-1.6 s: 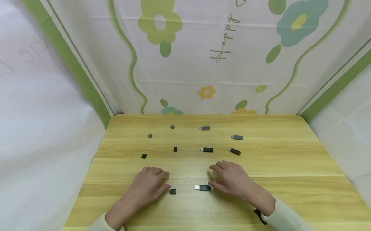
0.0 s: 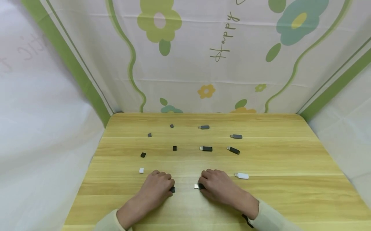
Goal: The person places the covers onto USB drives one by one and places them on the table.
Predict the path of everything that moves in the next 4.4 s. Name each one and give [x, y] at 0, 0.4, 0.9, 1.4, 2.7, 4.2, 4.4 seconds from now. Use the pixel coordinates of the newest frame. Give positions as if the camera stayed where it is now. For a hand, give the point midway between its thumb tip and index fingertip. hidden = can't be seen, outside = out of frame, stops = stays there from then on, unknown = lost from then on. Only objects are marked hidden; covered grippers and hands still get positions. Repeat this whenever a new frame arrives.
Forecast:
dark gray rounded USB drive: [201, 187] [201, 186] [199, 186] [196, 185] [193, 184] stops
dark gray rounded USB cap: [173, 189] [173, 189] [175, 187] [178, 185] [183, 185] [186, 186] [186, 186]
left hand: [170, 195] [170, 194] [171, 191] [175, 188] [182, 188] [184, 189] [184, 189]
right hand: [201, 190] [201, 189] [200, 189] [196, 188] [192, 187] stops

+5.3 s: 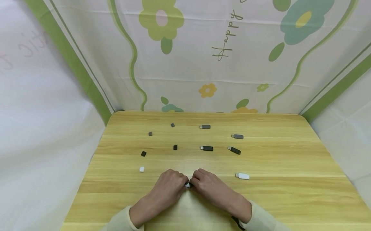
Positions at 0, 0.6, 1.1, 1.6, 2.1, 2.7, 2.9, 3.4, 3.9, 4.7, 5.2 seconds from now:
left hand: [185, 189] [185, 191] [184, 194] [182, 196] [182, 195] [179, 193] [177, 190] [163, 180] [147, 171] [142, 175] [141, 174]
right hand: [191, 187] [191, 189] [191, 193] [191, 194] [190, 195] [194, 196] [198, 193] [216, 183] [231, 178] [241, 179] [240, 180]

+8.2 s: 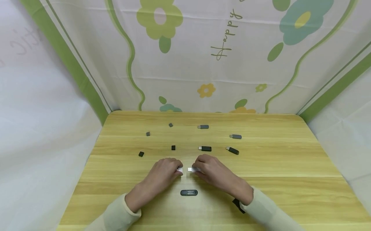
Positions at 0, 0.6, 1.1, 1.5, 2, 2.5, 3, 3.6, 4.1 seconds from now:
white USB drive: [194, 170] [192, 171] [191, 171] [191, 172] [190, 171] [189, 171] [189, 172] [189, 175] [189, 176]
white USB cap: [180, 169] [183, 170] [184, 171] [185, 170] [185, 170] [185, 170] [184, 171] [184, 174] [185, 176]
right hand: [193, 173] [191, 174] [190, 175] [190, 175] [189, 175] [188, 174] [189, 174] [188, 176] [188, 178]

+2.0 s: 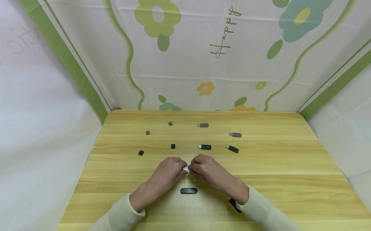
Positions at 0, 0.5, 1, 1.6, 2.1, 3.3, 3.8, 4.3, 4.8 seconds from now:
left hand: [187, 172] [186, 172] [183, 173] [181, 175] [179, 177] [180, 177] [172, 167] [142, 156] [137, 156]
right hand: [189, 173] [188, 172] [188, 173] [188, 175] [187, 177] [192, 173] [211, 161] [229, 150] [231, 149]

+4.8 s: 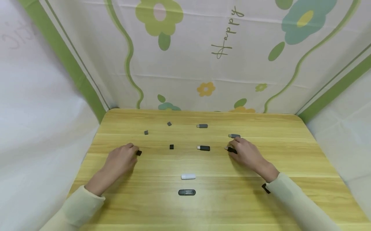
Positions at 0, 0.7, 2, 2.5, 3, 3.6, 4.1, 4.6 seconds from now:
black USB drive: [231, 150] [231, 149] [232, 151] [228, 151] [221, 154] [207, 157] [198, 160] [191, 162]
black square USB cap: [139, 153] [139, 152] [140, 152] [144, 152] [149, 153] [162, 154] [172, 158] [179, 161]
left hand: [135, 156] [137, 156] [137, 156] [141, 156] [146, 157] [161, 159] [170, 163] [177, 165]
right hand: [231, 151] [230, 151] [231, 153] [228, 153] [219, 156] [207, 160] [197, 163] [189, 165]

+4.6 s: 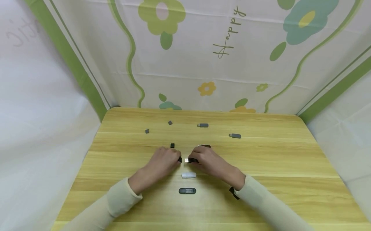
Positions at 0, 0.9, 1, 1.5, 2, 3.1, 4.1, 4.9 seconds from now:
left hand: [177, 164] [180, 164] [180, 164] [182, 163] [184, 162] [182, 167] [179, 167] [174, 155]
right hand: [190, 164] [188, 163] [188, 163] [189, 164] [189, 164] [187, 167] [193, 164] [208, 148]

